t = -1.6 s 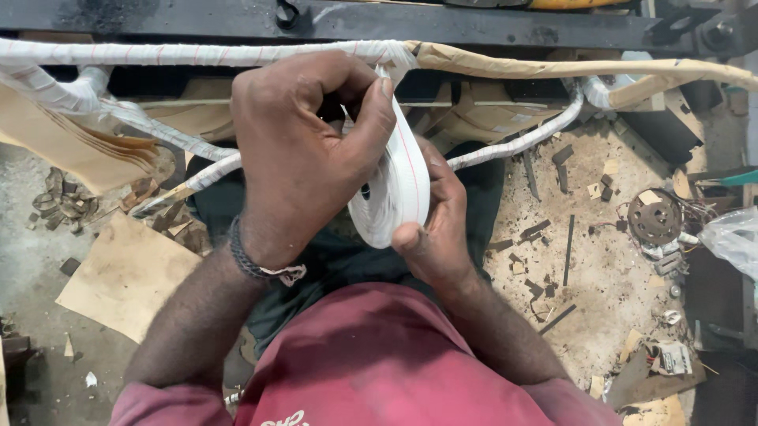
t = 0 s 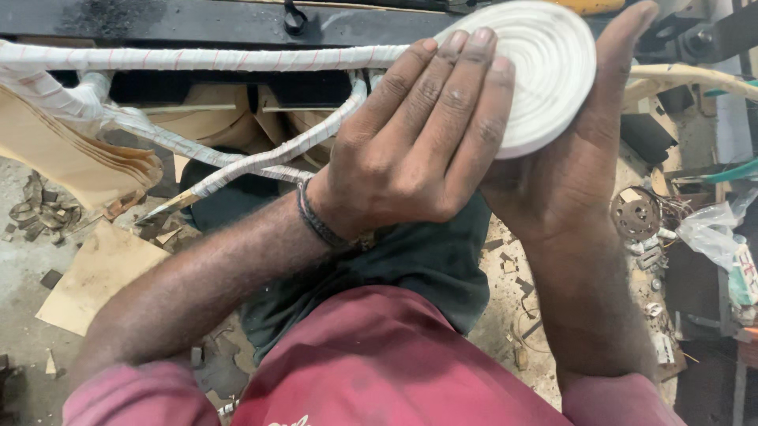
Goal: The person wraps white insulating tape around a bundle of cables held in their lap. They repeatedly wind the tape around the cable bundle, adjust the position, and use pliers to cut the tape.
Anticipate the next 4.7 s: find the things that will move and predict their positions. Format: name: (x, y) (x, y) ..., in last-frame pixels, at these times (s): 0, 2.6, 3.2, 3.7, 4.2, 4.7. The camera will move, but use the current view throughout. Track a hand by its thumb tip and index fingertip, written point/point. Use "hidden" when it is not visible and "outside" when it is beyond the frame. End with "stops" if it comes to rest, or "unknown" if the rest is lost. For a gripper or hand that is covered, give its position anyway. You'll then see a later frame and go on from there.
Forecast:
roll of white insulating tape: (516, 78) (445, 89) (436, 126) (429, 149) (426, 156) (411, 156)
right hand: (666, 59)/(512, 47) (462, 86)/(476, 47) (463, 90)/(420, 110) (454, 109)/(414, 112) (449, 131)/(408, 143) (369, 197)/(352, 159)

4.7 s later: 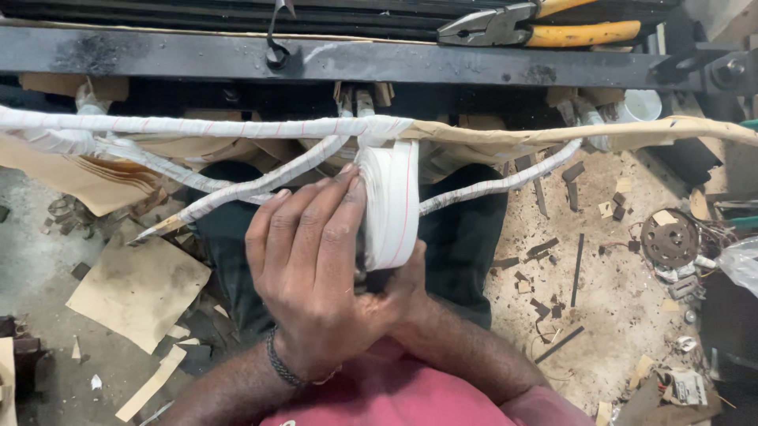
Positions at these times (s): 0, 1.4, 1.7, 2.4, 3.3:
roll of white insulating tape: (387, 205) (454, 76) (470, 77) (420, 194) (426, 197)
left hand: (415, 244)/(355, 187) (476, 83)/(468, 77) (433, 120)/(420, 90) (405, 142)/(415, 135) (434, 227)/(398, 175)
right hand: (346, 243)/(334, 199) (479, 82)/(516, 4) (468, 105)/(557, 37) (459, 170)/(400, 179) (373, 256)/(347, 230)

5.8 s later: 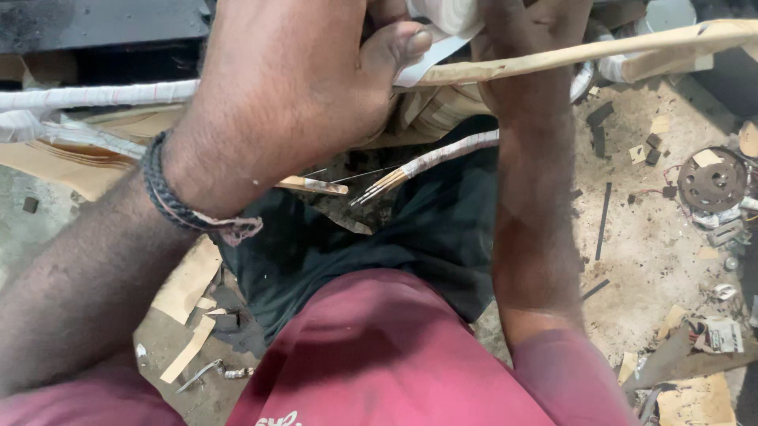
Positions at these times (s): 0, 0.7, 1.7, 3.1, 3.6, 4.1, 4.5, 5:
roll of white insulating tape: (445, 12) (409, 126) (419, 131) hidden (454, 79) (501, 29) (522, 7) (460, 123)
left hand: (421, 43)/(396, 33) (394, 91)/(402, 72) (382, 70)/(411, 65) unknown
right hand: outside (437, 115)/(405, 100) (429, 119)/(396, 144) outside (501, 83)/(477, 80) (555, 18)/outside (551, 10)/outside (494, 103)/(442, 97)

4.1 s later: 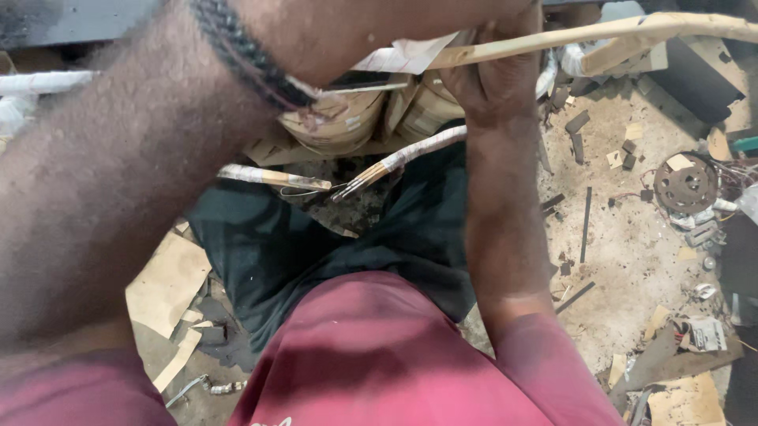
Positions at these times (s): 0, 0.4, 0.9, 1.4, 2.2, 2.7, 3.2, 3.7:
roll of white insulating tape: (468, 23) (490, 10) (438, 116) (427, 131) (485, 69) (490, 40) (493, 22) (461, 111)
right hand: (518, 18)/outside (514, 10)/outside (468, 97)/(420, 93) (444, 115)/(405, 130) (403, 167)/(414, 127) (511, 6)/outside (512, 41)/outside (499, 88)/(463, 70)

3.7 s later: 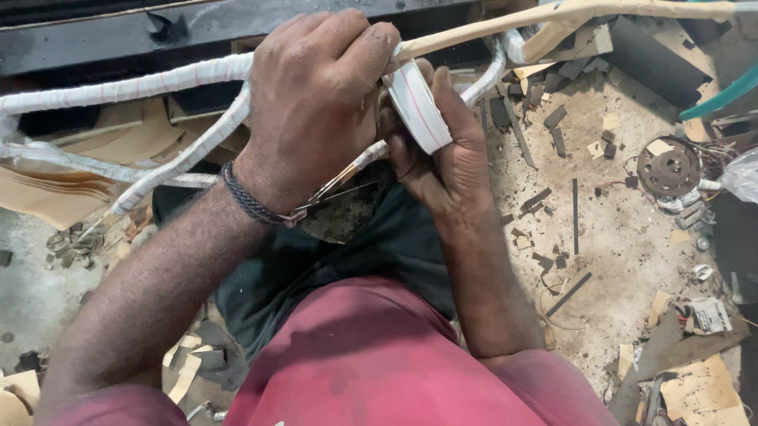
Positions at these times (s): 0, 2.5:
roll of white insulating tape: (417, 106) (461, 60)
right hand: (448, 80)/(414, 68) (484, 79)/(494, 34)

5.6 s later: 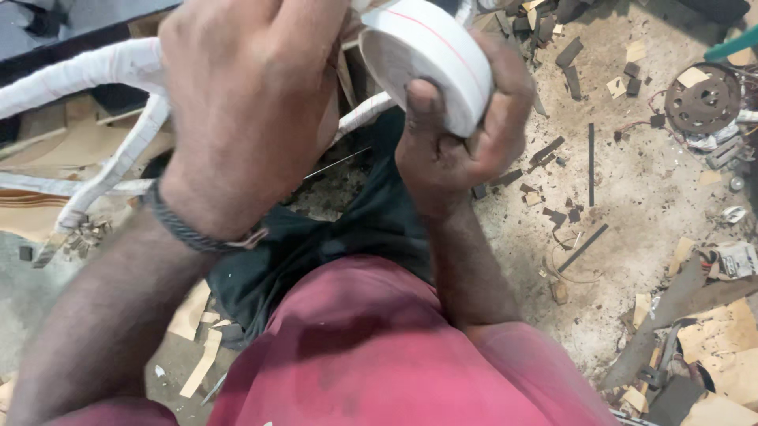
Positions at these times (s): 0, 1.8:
roll of white insulating tape: (426, 69) (417, 55)
left hand: (315, 23)/(328, 10) outside
right hand: (415, 84)/(479, 37) (402, 73)/(455, 35)

